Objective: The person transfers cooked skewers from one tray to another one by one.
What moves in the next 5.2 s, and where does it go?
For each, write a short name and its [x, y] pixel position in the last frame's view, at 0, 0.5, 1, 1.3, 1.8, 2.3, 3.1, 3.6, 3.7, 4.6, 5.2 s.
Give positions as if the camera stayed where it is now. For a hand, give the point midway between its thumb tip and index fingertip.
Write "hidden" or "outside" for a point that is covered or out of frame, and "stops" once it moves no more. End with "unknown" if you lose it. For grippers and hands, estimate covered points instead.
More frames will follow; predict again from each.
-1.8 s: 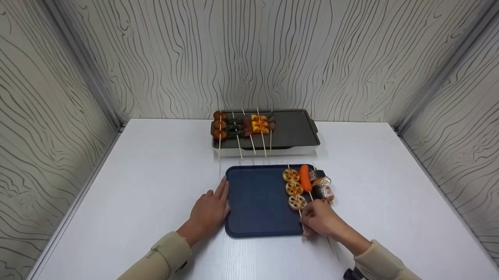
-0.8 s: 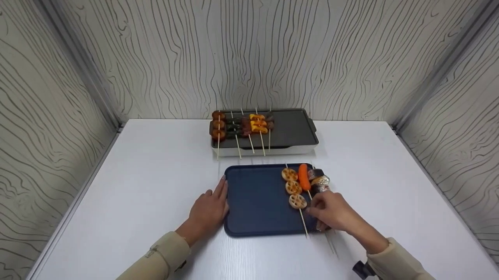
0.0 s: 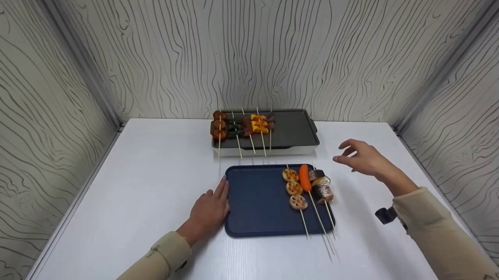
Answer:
brown meat skewer: [272, 124] [272, 124] [272, 124] [272, 124] [276, 121] [300, 115] [317, 143] [295, 177] [291, 182] [283, 194] [283, 195]
right hand: [341, 161] [327, 146] [293, 147] [280, 146] [284, 147] [308, 144] [328, 179] [307, 212] [302, 217] [297, 229] [313, 203]

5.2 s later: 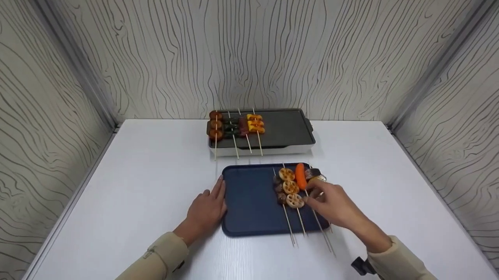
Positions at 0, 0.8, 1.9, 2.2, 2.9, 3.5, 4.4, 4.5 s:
yellow glazed roll skewer: [257, 124] [257, 124] [257, 124] [257, 124] [257, 124] [260, 115] [265, 141] [265, 148]
left hand: [230, 198] [231, 198] [257, 157] [261, 155] [269, 152] [270, 144] [273, 178] [275, 185]
right hand: [310, 201] [332, 215] stops

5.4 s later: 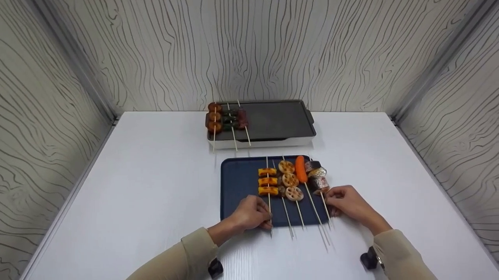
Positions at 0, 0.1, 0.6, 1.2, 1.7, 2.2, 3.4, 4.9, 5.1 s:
dark red meat skewer: [242, 120] [242, 120] [242, 120] [242, 120] [242, 120] [242, 120] [242, 115] [253, 108] [251, 114]
left hand: [278, 221] [279, 222] [281, 221] [277, 217] [278, 218] [264, 186] [256, 138] [259, 141] [259, 149]

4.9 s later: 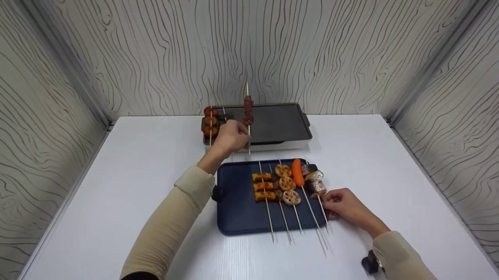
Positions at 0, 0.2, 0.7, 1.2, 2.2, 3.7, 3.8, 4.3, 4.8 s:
dark red meat skewer: [249, 112] [247, 119] [248, 143] [253, 173] [249, 188] stops
green pepper skewer: [225, 119] [225, 119] [225, 119] [225, 119] [225, 119] [225, 119] [225, 119] [228, 123] [233, 114]
left hand: [256, 145] [255, 153] [256, 177] [259, 208] [260, 219] [237, 145] [237, 145] [235, 147] [241, 143]

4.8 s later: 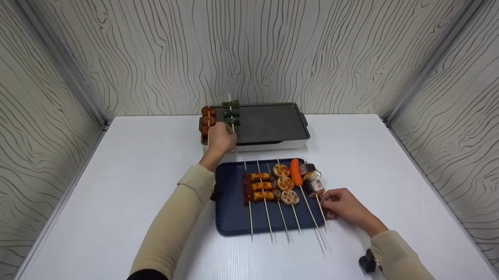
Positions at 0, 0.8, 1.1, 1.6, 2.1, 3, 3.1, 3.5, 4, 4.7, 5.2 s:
green pepper skewer: [232, 114] [237, 141] [236, 159] [231, 180] [233, 186] stops
left hand: [239, 143] [246, 172] [244, 192] [239, 211] [242, 218] [243, 214] [240, 206] [227, 161] [213, 138] [214, 148] [217, 149]

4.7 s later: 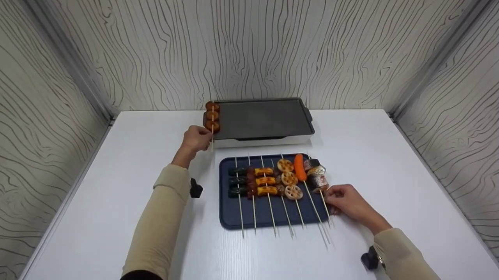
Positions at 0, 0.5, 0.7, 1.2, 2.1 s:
skewer of round orange-brown slices: [212, 117] [212, 114] [210, 111] [216, 136] [221, 180]
left hand: [218, 143] [221, 144] [220, 145] [224, 178] [231, 220]

